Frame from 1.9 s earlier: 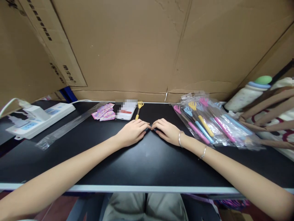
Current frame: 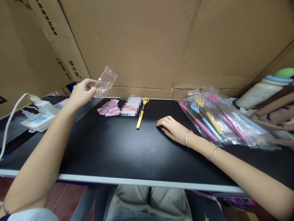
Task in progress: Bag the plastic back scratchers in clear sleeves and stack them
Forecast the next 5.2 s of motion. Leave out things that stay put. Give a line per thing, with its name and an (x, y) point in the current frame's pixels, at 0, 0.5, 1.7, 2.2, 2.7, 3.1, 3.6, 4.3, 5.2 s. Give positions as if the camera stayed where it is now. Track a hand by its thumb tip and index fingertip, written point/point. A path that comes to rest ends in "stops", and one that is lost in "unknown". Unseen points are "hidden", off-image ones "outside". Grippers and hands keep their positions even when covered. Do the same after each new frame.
clear plastic sleeve: (90, 100) (141, 124) (149, 123) (150, 131) (153, 135) (151, 127) (151, 121) (162, 126) (150, 119)
left hand: (95, 91)/(98, 85) (146, 123)/(152, 120) (153, 132)/(158, 131) (153, 127)/(157, 120) (152, 129)/(157, 133) (151, 121)/(154, 123) (152, 124)/(154, 123) (138, 105)/(140, 99) (112, 89)/(109, 88)
right hand: (162, 128)/(156, 128) (161, 128)/(158, 125) (168, 112)/(164, 115) (171, 109)/(169, 112) (169, 113)/(164, 113) (159, 136)/(157, 128) (158, 134)/(157, 126) (166, 126)/(161, 128) (171, 131)/(168, 129)

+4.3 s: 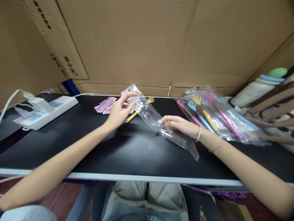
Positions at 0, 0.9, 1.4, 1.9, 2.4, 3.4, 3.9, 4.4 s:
clear plastic sleeve: (159, 123) (148, 116) (146, 127) (143, 122) (139, 124) (127, 128) stops
left hand: (136, 102)/(138, 96) (109, 86)/(106, 85) (151, 135)/(159, 122) (148, 128)/(153, 118) (147, 128)/(151, 119) (152, 128)/(152, 118) (152, 130)/(152, 120) (150, 128)/(151, 120)
right hand: (164, 124)/(159, 125) (169, 128)/(166, 126) (166, 132)/(163, 129) (170, 111)/(168, 109) (171, 108)/(167, 107) (159, 126)/(158, 123) (158, 127)/(157, 122) (160, 124)/(157, 120)

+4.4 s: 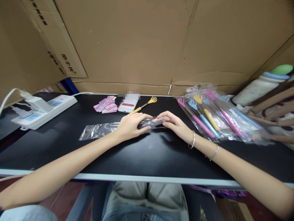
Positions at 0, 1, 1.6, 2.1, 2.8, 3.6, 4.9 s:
yellow back scratcher: (141, 108) (141, 108) (141, 108) (141, 108) (141, 108) (141, 108) (174, 118)
right hand: (161, 123)/(158, 119) (160, 123)/(155, 122) (160, 124)/(156, 120) (159, 130)/(152, 123) (160, 124)/(155, 120) (149, 104)/(145, 103) (173, 119)/(175, 118)

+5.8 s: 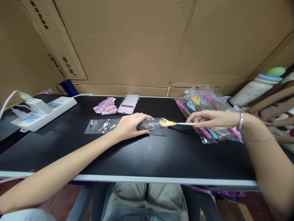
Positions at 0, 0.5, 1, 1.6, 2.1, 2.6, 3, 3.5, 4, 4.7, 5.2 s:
yellow back scratcher: (193, 124) (186, 126) (177, 126) (168, 126) (173, 123) (175, 122) (175, 123) (173, 124) (168, 127) (165, 128) (158, 120)
clear plastic sleeve: (126, 126) (126, 126) (126, 126) (126, 124) (131, 120) (133, 120) (134, 120) (136, 122) (138, 124) (136, 124) (135, 122)
left hand: (150, 132)/(151, 120) (150, 132)/(153, 120) (150, 132)/(152, 121) (149, 130)/(153, 121) (146, 128)/(149, 111) (144, 124)/(147, 113) (144, 124)/(148, 115) (147, 127)/(151, 118) (148, 129)/(153, 121) (146, 126)/(151, 121) (142, 122)/(148, 116)
right hand: (194, 125)/(187, 125) (188, 128)/(179, 126) (178, 128)/(171, 126) (169, 129)/(164, 126) (173, 126)/(171, 123) (176, 125)/(173, 121) (176, 125)/(175, 121) (174, 128)/(177, 120) (169, 130)/(174, 123) (170, 133)/(169, 124) (172, 122)/(172, 120)

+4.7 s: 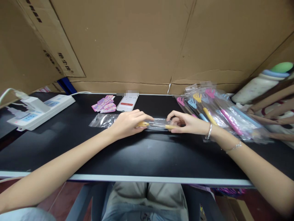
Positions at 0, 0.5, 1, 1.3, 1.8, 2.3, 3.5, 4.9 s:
yellow back scratcher: (165, 126) (159, 119) (151, 122) (149, 122) (146, 122) (139, 124) (138, 125) (138, 121)
right hand: (171, 132)/(170, 123) (173, 120)/(172, 118) (165, 123)/(166, 121) (165, 125)/(165, 121) (172, 123)/(169, 121) (167, 127)/(167, 125) (167, 126)/(161, 125) (166, 120)/(161, 112)

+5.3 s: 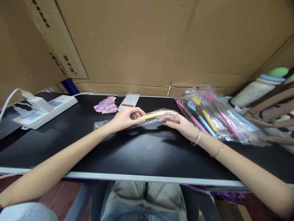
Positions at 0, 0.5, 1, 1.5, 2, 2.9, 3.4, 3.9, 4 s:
yellow back scratcher: (139, 118) (147, 108) (159, 109) (156, 116) stops
clear plastic sleeve: (139, 120) (147, 108) (160, 112) (156, 119) (157, 118) (155, 116) (157, 115) stops
left hand: (146, 121)/(145, 118) (154, 112)/(153, 108) (160, 111)/(160, 108) (155, 117)/(157, 116) (155, 138)/(155, 133) (154, 131)/(150, 132) (155, 130)/(149, 132) (154, 130)/(153, 129) (153, 130)/(153, 129)
right hand: (164, 124)/(159, 115) (173, 112)/(170, 107) (170, 122)/(165, 119) (161, 130)/(159, 130) (161, 131)/(160, 131) (160, 132)/(162, 133) (159, 129)/(165, 130) (160, 129)/(160, 129) (160, 129)/(160, 130)

